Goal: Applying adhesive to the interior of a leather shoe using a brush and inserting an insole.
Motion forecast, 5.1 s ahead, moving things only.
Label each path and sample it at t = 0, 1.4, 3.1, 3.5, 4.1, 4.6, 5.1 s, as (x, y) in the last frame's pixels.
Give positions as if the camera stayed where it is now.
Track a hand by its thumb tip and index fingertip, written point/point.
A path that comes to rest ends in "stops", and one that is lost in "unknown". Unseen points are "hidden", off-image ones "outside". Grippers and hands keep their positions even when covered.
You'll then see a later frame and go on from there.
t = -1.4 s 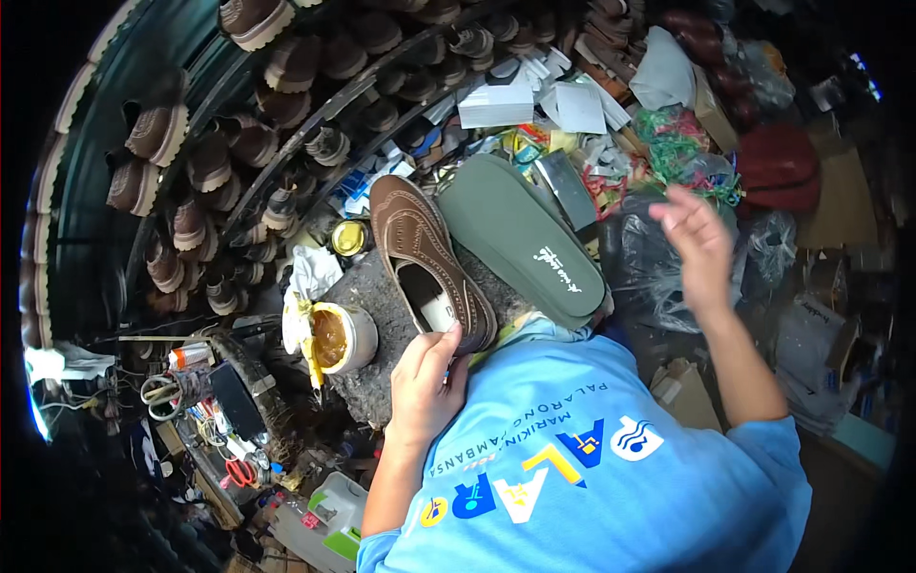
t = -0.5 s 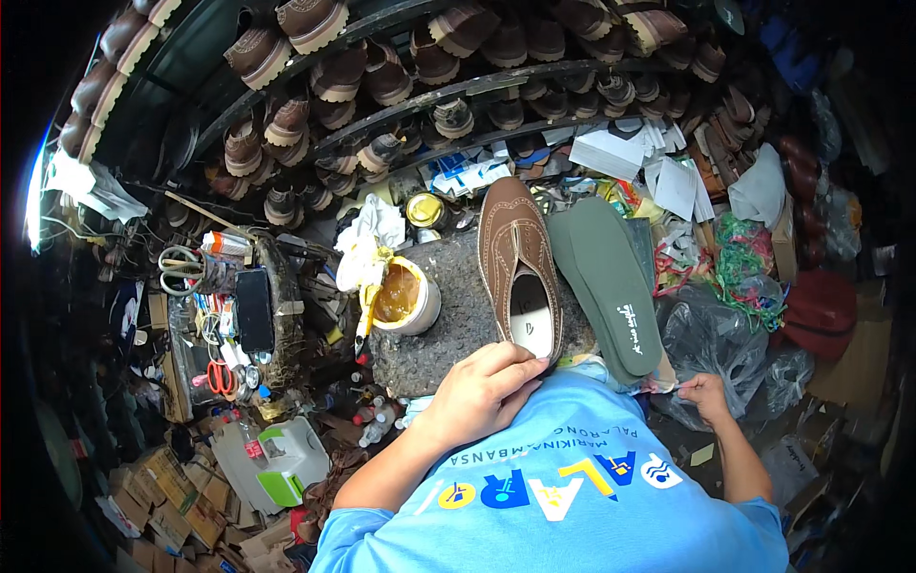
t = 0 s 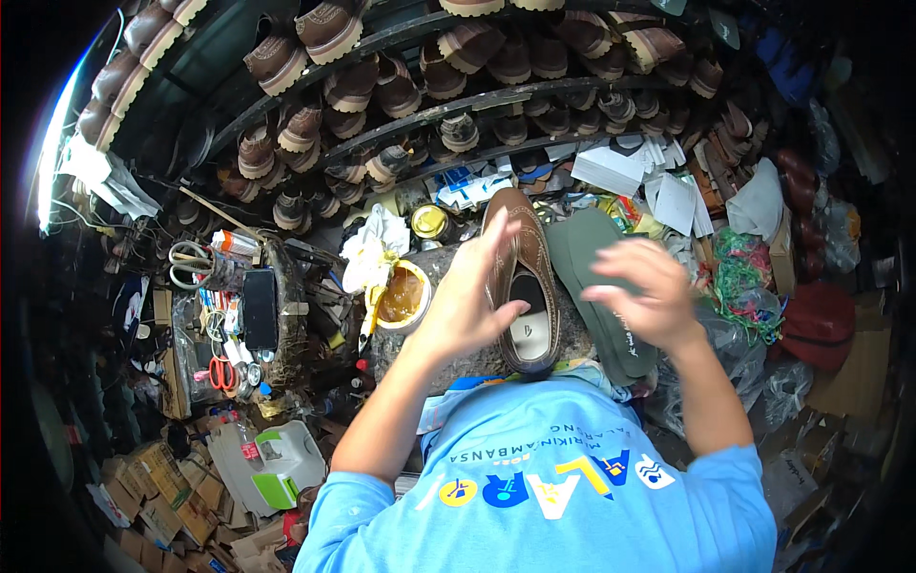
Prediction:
brown leather shoe: (524, 279) (523, 279) (511, 281) (516, 286) (508, 263) (512, 258) (512, 267)
yellow-handled glue brush: (376, 294) (377, 277) (325, 262) (240, 235) (504, 282) (504, 288) (504, 294)
left hand: (522, 308)/(507, 214) (386, 288)/(375, 261) (253, 295)/(277, 307) (145, 311)/(163, 291) (523, 300)/(519, 291) (512, 286)/(510, 285) (510, 289)/(504, 297)
right hand: (603, 291)/(609, 273) (538, 239)/(520, 239) (529, 244)/(504, 228) (532, 249)/(508, 234) (522, 253)/(488, 238) stops

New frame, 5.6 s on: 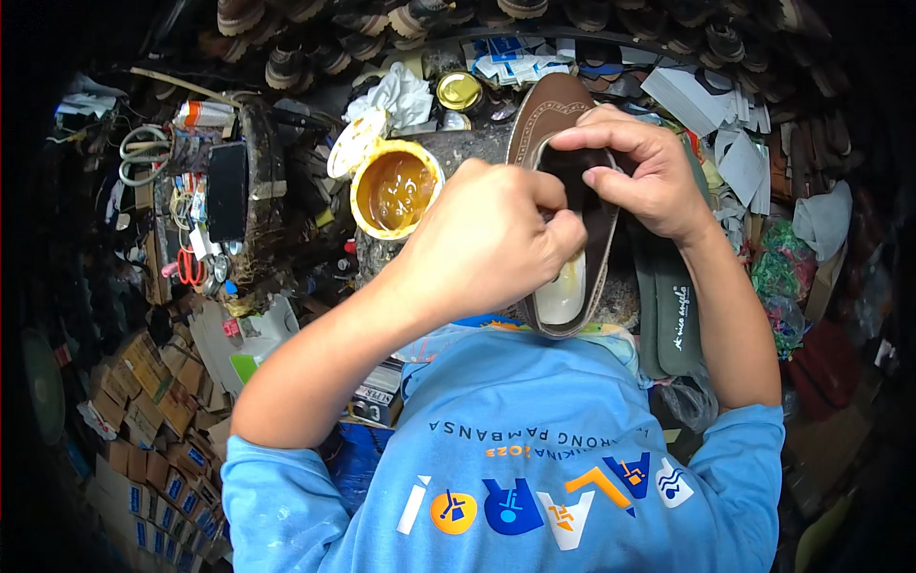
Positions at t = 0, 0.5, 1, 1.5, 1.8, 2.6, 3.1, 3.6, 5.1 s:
brown leather shoe: (570, 193) (567, 174) (566, 194) (584, 215) (576, 205) (572, 191) (573, 197) (566, 157) (561, 197)
yellow-handled glue brush: hidden hidden hidden (554, 194) (558, 249) hidden hidden hidden (546, 234)
left hand: (563, 213)/(549, 219) (550, 263)/(544, 264) (521, 298)/(549, 297) (506, 233)/(549, 225) (525, 325)/(558, 293) (537, 257)/(534, 250) (523, 273)/(529, 260) (560, 226)/(556, 215) (539, 312)/(526, 300)
right hand: (596, 179)/(556, 144) (604, 177)/(567, 141) (594, 184)/(554, 146) (590, 170)/(543, 137) (578, 174)/(528, 141) (598, 162)/(554, 129) (594, 162)/(551, 131) (582, 156)/(535, 124) (570, 161)/(526, 132)

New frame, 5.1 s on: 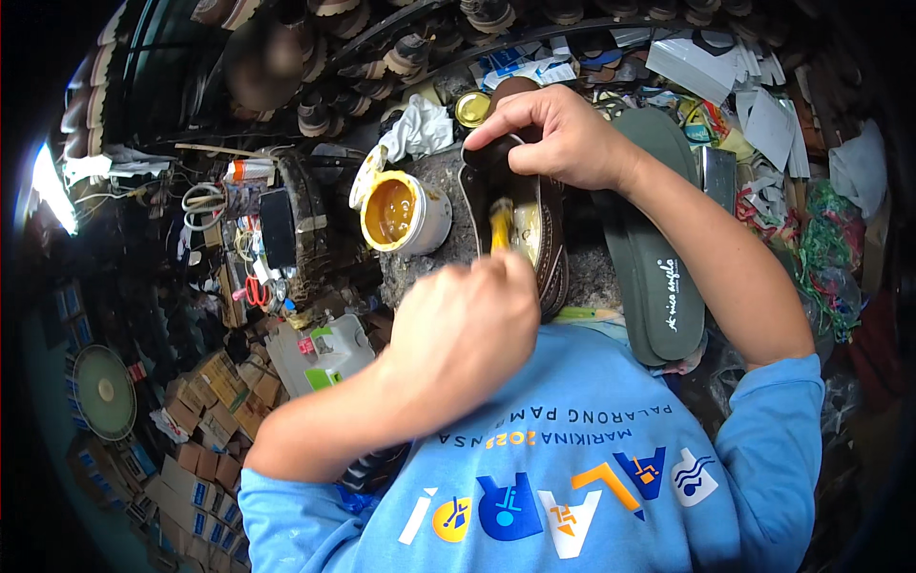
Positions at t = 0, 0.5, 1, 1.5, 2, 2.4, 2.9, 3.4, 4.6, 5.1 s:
brown leather shoe: (517, 193) (516, 187) (546, 192) (516, 193) (519, 190) (520, 188) (499, 202) (467, 215) (520, 288) (520, 288)
yellow-handled glue brush: (501, 229) (520, 203) (520, 208) (521, 214) (511, 227) (503, 225) (287, 255) (378, 203) hidden hidden
green insole with white logo: (658, 244) (658, 244) (658, 244) (658, 244) (658, 244) (658, 244) hidden hidden (689, 218) (613, 246)
left hand: (506, 300)/(488, 290) (517, 262)/(504, 256) (516, 193)/(512, 191) (520, 266)/(512, 250) (503, 279)/(502, 257) (504, 265)/(498, 255) (204, 346)/(227, 297) (347, 230)/(365, 218) (541, 220)/(563, 183) (546, 217)/(598, 206)
right hand: (516, 159)/(471, 145) (521, 160)/(479, 146) (525, 158)/(480, 146) (528, 161)/(484, 147) (517, 165)/(477, 153) (514, 163)/(475, 148) (530, 155)/(484, 142) (510, 92)/(455, 74) (681, 317)/(748, 252) (607, 372)/(839, 317)

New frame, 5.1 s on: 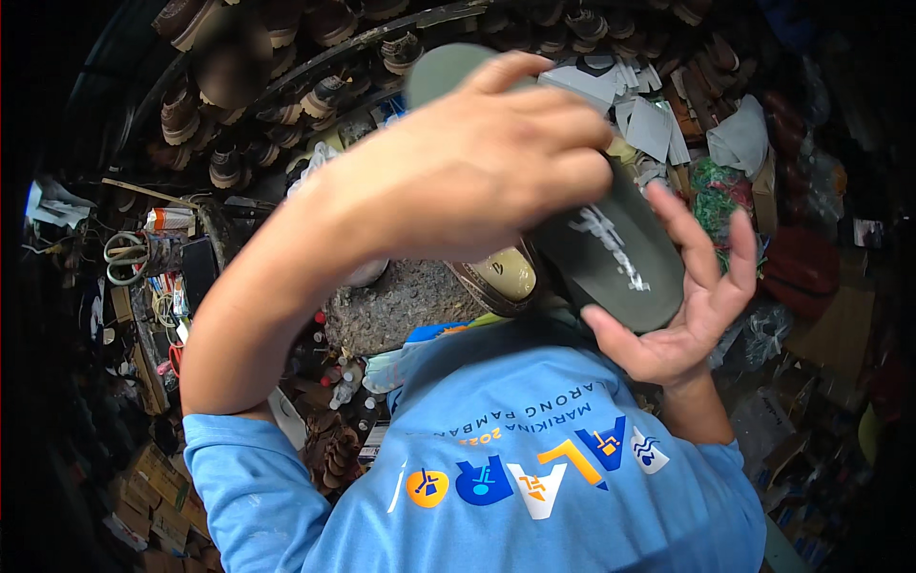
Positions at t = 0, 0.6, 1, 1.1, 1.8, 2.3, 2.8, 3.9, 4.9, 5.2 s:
brown leather shoe: (494, 275) (458, 251) (484, 254) (490, 255) (535, 260) (497, 275) (435, 242) (456, 188) (443, 166) (447, 163)
green insole with white logo: (572, 215) (363, 149) (382, 142) (383, 147) (400, 168) (404, 159) (435, 158) (449, 193) hidden hidden
left hand: (505, 211)/(556, 189) (368, 207)/(378, 175) (470, 267)/(462, 257) (480, 270)/(470, 264) (485, 276)/(474, 270) (483, 251)/(480, 243) (411, 180)/(404, 159) (416, 188)/(415, 167) unknown
right hand: (588, 319)/(741, 207) (526, 282)/(541, 254) (524, 296)/(549, 249) (524, 299)/(551, 251) (523, 305)/(543, 251) (537, 296)/(546, 290) (474, 296)/(477, 289) (465, 285)/(464, 276) (455, 278)/(450, 278) (461, 277)/(452, 273)

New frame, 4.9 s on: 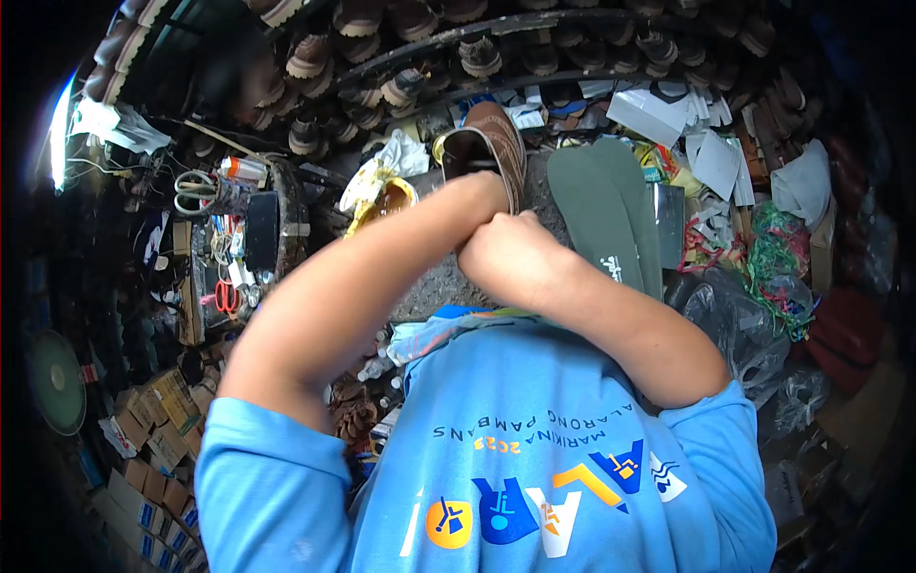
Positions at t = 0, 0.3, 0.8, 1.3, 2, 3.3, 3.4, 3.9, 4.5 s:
brown leather shoe: (490, 160) (492, 158) (490, 158) (492, 158) (498, 159) (492, 163) (501, 160) (489, 194) (497, 196)
right hand: (488, 269)/(485, 269) (493, 268)/(487, 264) (489, 267)/(487, 265) (486, 271)/(488, 271) (487, 268)/(487, 267) (481, 272)/(484, 274) (493, 270)/(492, 267) (518, 290)/(522, 281) (522, 268)/(528, 271)

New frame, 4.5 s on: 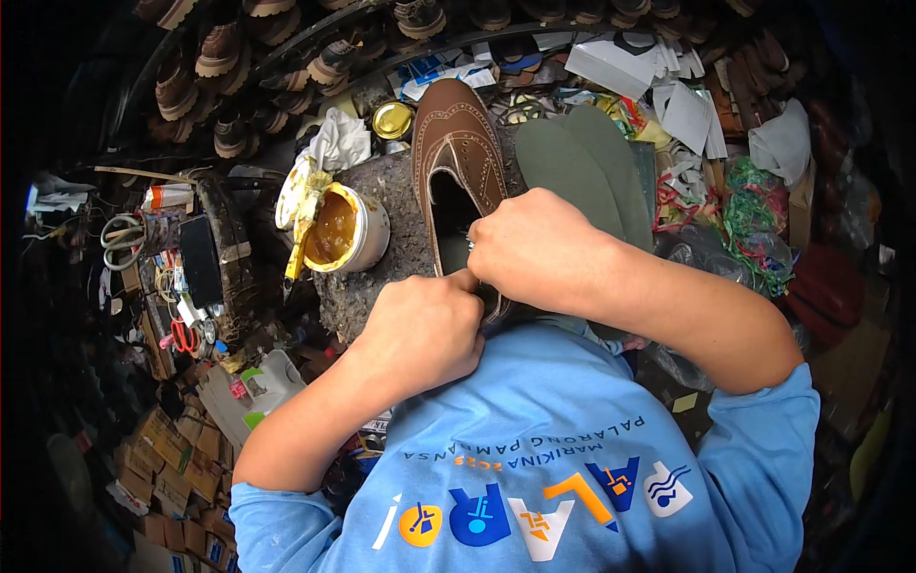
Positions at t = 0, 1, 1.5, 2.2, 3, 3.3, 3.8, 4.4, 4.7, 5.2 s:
brown leather shoe: (459, 186) (466, 192) (457, 196) (472, 203) (466, 190) (462, 189) (461, 195) (457, 191) (457, 186) (460, 192)
left hand: (464, 335)/(453, 321) (454, 325)/(467, 295) (436, 252)/(438, 238) (417, 314)/(416, 298) (448, 317)/(457, 282) (454, 326)/(458, 302) (479, 339)/(477, 326) (461, 342)/(460, 319) (431, 307)/(432, 281) (444, 343)/(452, 324)
right hand: (498, 269)/(504, 269) (530, 256)/(525, 251) (495, 265)/(502, 259) (525, 262)/(521, 263) (530, 293)/(522, 282) (522, 286)/(523, 279) (529, 299)/(525, 283) (533, 308)/(516, 286) (527, 294)/(515, 277) (528, 294)/(516, 280)

